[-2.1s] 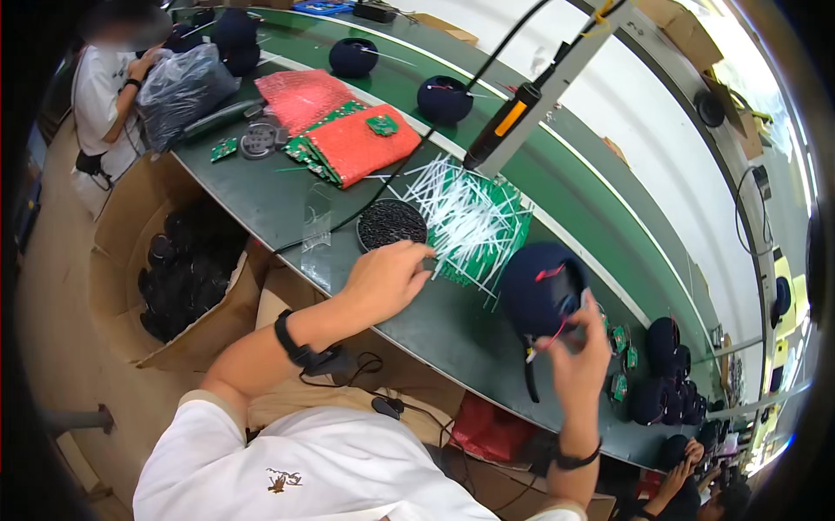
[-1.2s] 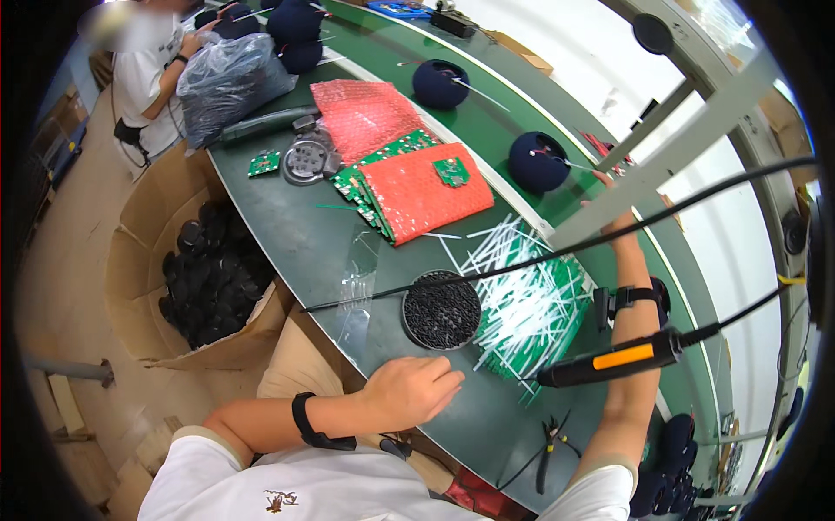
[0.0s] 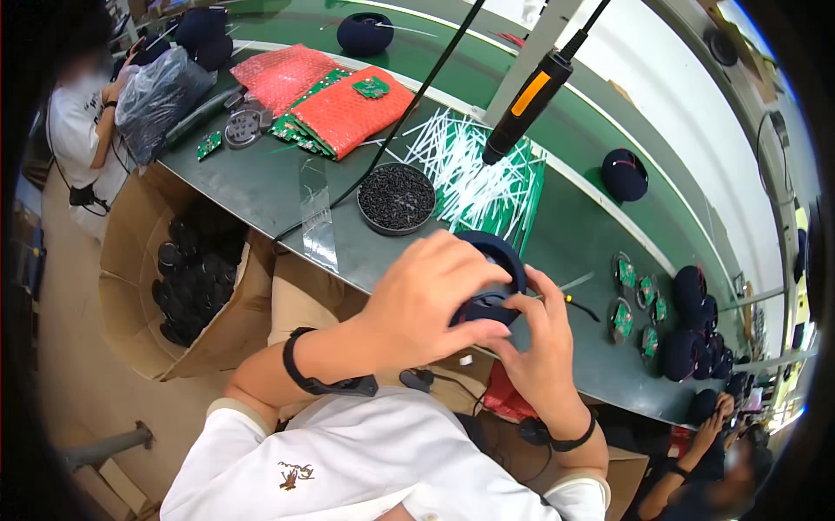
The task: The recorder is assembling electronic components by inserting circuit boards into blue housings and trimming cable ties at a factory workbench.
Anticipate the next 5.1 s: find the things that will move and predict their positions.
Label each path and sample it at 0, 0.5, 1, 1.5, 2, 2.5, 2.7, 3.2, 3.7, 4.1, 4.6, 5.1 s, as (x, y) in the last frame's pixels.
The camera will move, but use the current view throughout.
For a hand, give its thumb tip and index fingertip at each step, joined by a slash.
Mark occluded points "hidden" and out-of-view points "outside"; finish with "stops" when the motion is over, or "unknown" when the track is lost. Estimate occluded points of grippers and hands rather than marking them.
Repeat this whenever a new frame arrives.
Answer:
dark blue round housing: (483, 276) (465, 271) (467, 273) (466, 274) (462, 269) (456, 268) (456, 267) (455, 267) (458, 277) (495, 287) (604, 152) (629, 175)
black and yellow cutting pliers: (571, 301) (571, 301) (555, 305) (555, 333) (530, 343) (518, 328) (516, 324) (513, 323) (559, 310) stops
white cable tie: (574, 283) (576, 315) (602, 329) (593, 355) (589, 362) (593, 335) (604, 348) (617, 342) (431, 201) hidden hidden hidden
left hand: (478, 303)/(484, 264) (500, 304)/(500, 298) (499, 300)/(503, 295) (502, 291)/(510, 285) (492, 312)/(510, 294) (488, 309)/(509, 285) (493, 310)/(511, 289) (509, 293)/(510, 287) (400, 201)/(392, 200) (419, 199)/(422, 187) (412, 256)/(418, 244) (421, 266)/(421, 256)
right hand: (503, 333)/(525, 296) (518, 297)/(525, 294) (555, 322)/(580, 304) (529, 338)/(539, 329) (522, 349)/(538, 328) (508, 341)/(524, 319) (505, 335)/(521, 314) (503, 323)/(519, 313) (519, 324)/(551, 287) (504, 341)/(538, 304) (603, 165)/(625, 158) (538, 98)/(539, 73)

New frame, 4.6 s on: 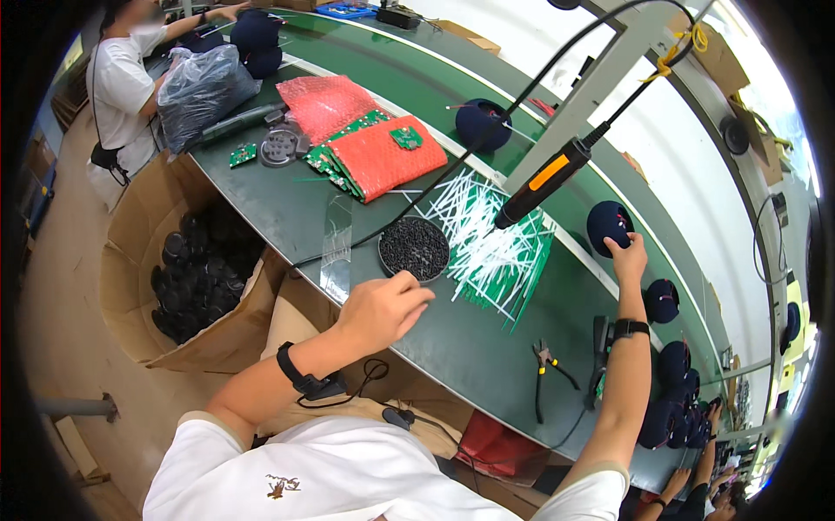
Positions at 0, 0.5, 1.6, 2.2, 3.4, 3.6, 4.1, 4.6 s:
dark blue round housing: (609, 228) (660, 316) stops
dark blue round housing: (483, 126) (483, 126) (544, 339) (466, 331) (481, 339) (483, 340) (490, 343) (501, 368)
black and yellow cutting pliers: (545, 367) (545, 367) (545, 367) (545, 367) (511, 397) (510, 385) (509, 384) (521, 376)
white cable tie: (522, 134) (522, 134) hidden (544, 410) (605, 404) (605, 406) (606, 405) (618, 398)
left hand: (419, 306)/(426, 297) (424, 317)/(426, 308) (483, 349)/(484, 329) (490, 376)/(494, 369) (490, 378)/(521, 355) (492, 379)/(521, 356) (492, 378)/(521, 358) (516, 346)/(514, 336)
right hand: (606, 241)/(628, 236) (557, 171)/(561, 146) (565, 374)/(596, 338) (508, 374)/(514, 371) (500, 403)/(518, 388) (498, 390)/(517, 375) (497, 388)/(516, 369) (508, 378)/(527, 373)

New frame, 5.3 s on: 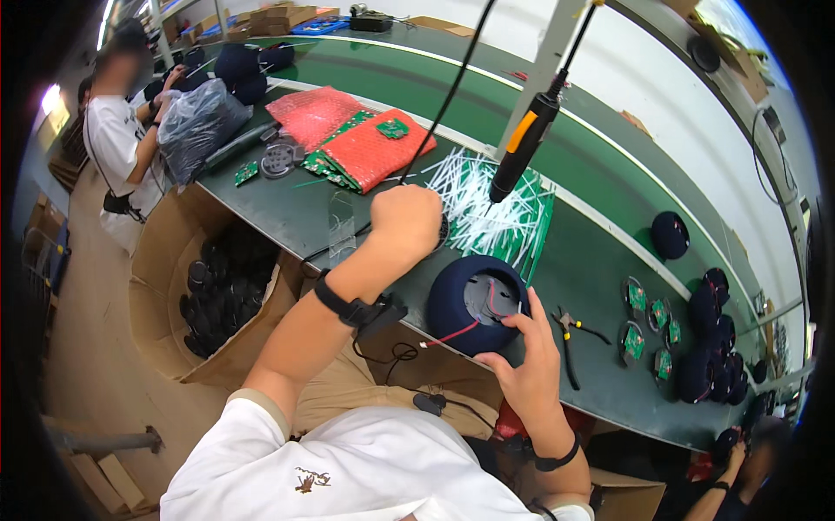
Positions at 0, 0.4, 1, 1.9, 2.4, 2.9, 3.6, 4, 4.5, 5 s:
dark blue round housing: (478, 305) (566, 238) (607, 179) (578, 203) stops
round grey plastic cover: (279, 159) (279, 159) (279, 159) (282, 149) (421, 310) (487, 319) (482, 312) (482, 312) (482, 317) (480, 326)
small green circuit board: (245, 172) (245, 172) (245, 172) (245, 172) (245, 172) (248, 177) (463, 343) (468, 349) (504, 344) (492, 327)
left hand: (422, 216)/(420, 214) (460, 243)/(454, 227) (446, 293)/(447, 283) (283, 153)/(267, 137) (401, 282)/(409, 245) (249, 182)/(239, 169) (452, 356)/(467, 307) (461, 345)/(473, 321) (465, 356)/(470, 330) (467, 362)/(465, 324)
right hand: (478, 354)/(509, 319) (591, 283)/(618, 259) (620, 193)/(635, 180) (509, 352)/(511, 349) (449, 324)/(452, 300) (501, 349)/(510, 329) (475, 345)/(482, 315) (478, 372)/(486, 350) (512, 353)/(525, 329) (500, 334)/(507, 314)

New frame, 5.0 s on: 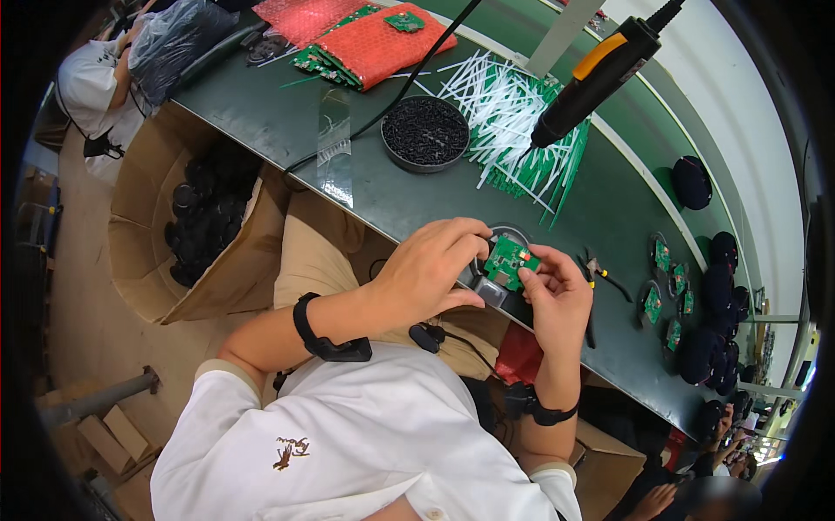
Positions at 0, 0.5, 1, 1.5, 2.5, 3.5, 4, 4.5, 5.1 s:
round grey plastic cover: (500, 263) (504, 265) (502, 275) (502, 287) stops
left hand: (477, 303)/(481, 258) (471, 287)/(500, 253) (487, 287)/(499, 253) (484, 292)/(498, 268) (478, 290)/(501, 266) (465, 278)/(495, 263) stops
right hand: (518, 272)/(527, 249) (513, 288)/(529, 253) (505, 284)/(511, 261) (523, 284)/(511, 269) stops

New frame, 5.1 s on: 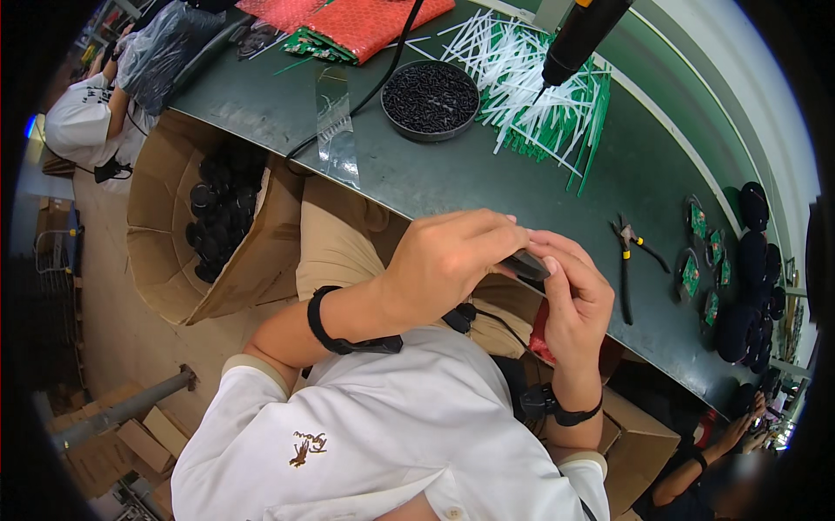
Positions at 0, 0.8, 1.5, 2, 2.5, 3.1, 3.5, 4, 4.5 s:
round grey plastic cover: (524, 266) (520, 266) (518, 269) (544, 244) (558, 241) (545, 236) (541, 250) (532, 266) (521, 254)
left hand: (491, 250)/(516, 235) (484, 252)/(521, 235) (479, 251)/(513, 239) (493, 265)/(523, 223) (505, 284)/(528, 219) (492, 276)/(511, 205) (500, 258)/(546, 218) (498, 267)/(535, 228) (485, 245)/(512, 225)
right hand: (545, 259)/(531, 243) (539, 264)/(527, 246) (537, 270)/(523, 254) (541, 262)/(572, 211) (549, 269)/(582, 240) (544, 263)/(568, 233) (555, 246)/(553, 221) (532, 278)/(539, 244) (522, 271)/(525, 238)

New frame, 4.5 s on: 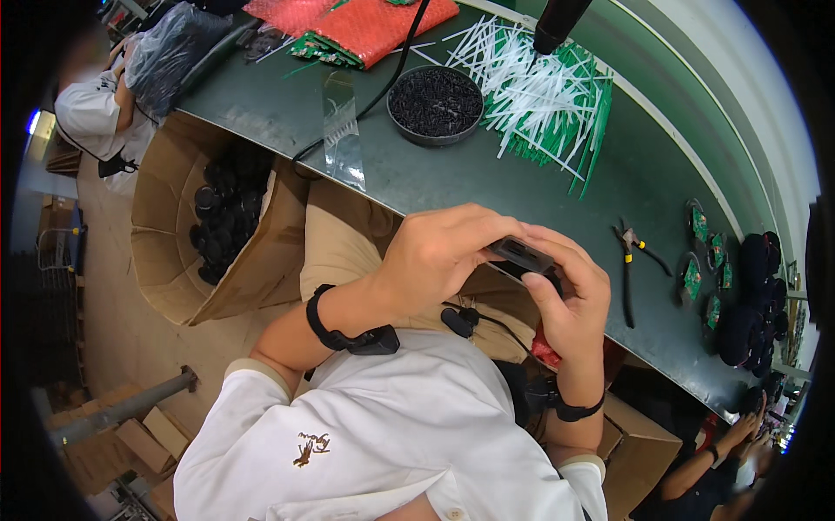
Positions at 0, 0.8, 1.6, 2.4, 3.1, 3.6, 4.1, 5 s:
dark blue round housing: hidden hidden hidden hidden hidden (598, 16) (598, 16) (609, 29)
round grey plastic cover: (524, 257) (524, 263) (526, 261) (525, 254) (521, 227) (523, 224) (524, 223) (528, 230)
left hand: (489, 248)/(515, 227) (498, 271)/(519, 238) (504, 261)/(515, 233) (507, 252)/(514, 231) (496, 282)/(512, 231) (498, 284)/(512, 234) (442, 108)/(443, 97) (449, 161)/(456, 140)
right hand: (525, 273)/(528, 240) (536, 262)/(525, 247) (538, 259)/(529, 245) (516, 282)/(527, 248) (536, 251)/(544, 219) (528, 253)/(540, 219) (533, 250)/(546, 218) (606, 45)/(617, 17)

